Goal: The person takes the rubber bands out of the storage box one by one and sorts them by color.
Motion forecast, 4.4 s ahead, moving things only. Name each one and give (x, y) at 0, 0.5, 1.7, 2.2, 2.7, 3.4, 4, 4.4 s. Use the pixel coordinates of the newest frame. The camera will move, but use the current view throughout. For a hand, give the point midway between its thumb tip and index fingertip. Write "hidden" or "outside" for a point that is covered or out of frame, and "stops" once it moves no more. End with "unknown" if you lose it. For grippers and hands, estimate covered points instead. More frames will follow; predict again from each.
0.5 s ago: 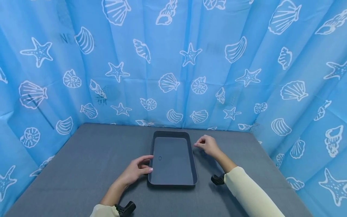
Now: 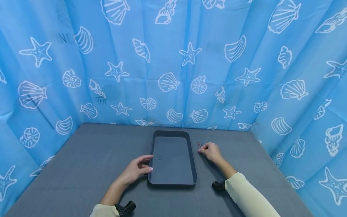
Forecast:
right hand: (204, 151) (205, 152) (205, 143) (195, 139) (184, 141) (173, 146) (165, 153) (163, 155)

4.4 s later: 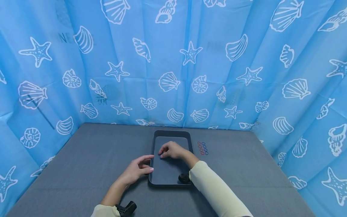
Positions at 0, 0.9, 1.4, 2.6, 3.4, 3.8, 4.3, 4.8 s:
blue rubber band: (161, 158) (161, 158) (161, 158) (163, 157) (175, 149) (185, 148) (197, 150) (206, 157)
right hand: (163, 155) (164, 157) (164, 157) (167, 154) (178, 146) (189, 146) (201, 148) (210, 156)

